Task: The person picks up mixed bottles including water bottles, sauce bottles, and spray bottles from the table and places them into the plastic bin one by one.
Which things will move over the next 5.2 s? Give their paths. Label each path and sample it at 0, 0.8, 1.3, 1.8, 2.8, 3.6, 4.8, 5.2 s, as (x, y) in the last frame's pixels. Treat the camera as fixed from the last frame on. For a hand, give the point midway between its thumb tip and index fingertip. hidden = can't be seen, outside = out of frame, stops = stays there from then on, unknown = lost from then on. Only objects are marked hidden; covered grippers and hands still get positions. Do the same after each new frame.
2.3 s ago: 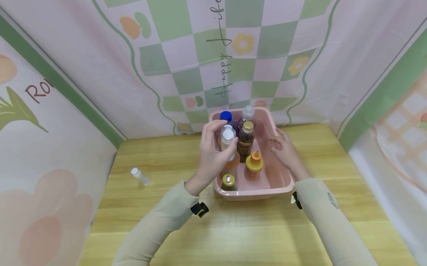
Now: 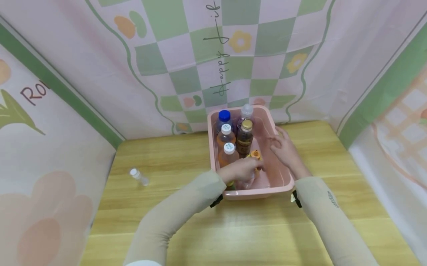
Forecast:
left hand: (267, 172) (268, 174) (269, 172) (273, 168) (243, 153) (177, 132) (138, 155) (139, 164)

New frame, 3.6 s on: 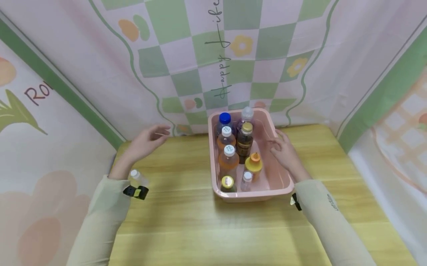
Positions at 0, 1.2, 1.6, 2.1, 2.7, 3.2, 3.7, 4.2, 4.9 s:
slim frosted bottle with white cap: (140, 178) (140, 178) (140, 178) (140, 178) (140, 179) (145, 174) (158, 159) (178, 150) (213, 147)
left hand: (178, 133) (139, 156) (140, 165) (143, 167) (144, 168) (145, 160) (159, 145) (180, 133) (225, 128)

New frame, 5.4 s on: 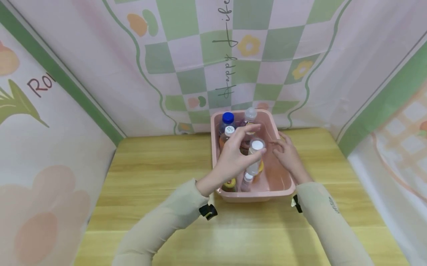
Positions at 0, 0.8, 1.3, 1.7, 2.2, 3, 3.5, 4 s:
slim frosted bottle with white cap: (254, 157) (265, 168) (266, 174) (265, 177) (266, 179) stops
left hand: (271, 139) (283, 156) (283, 164) (281, 169) (281, 173) (278, 176) stops

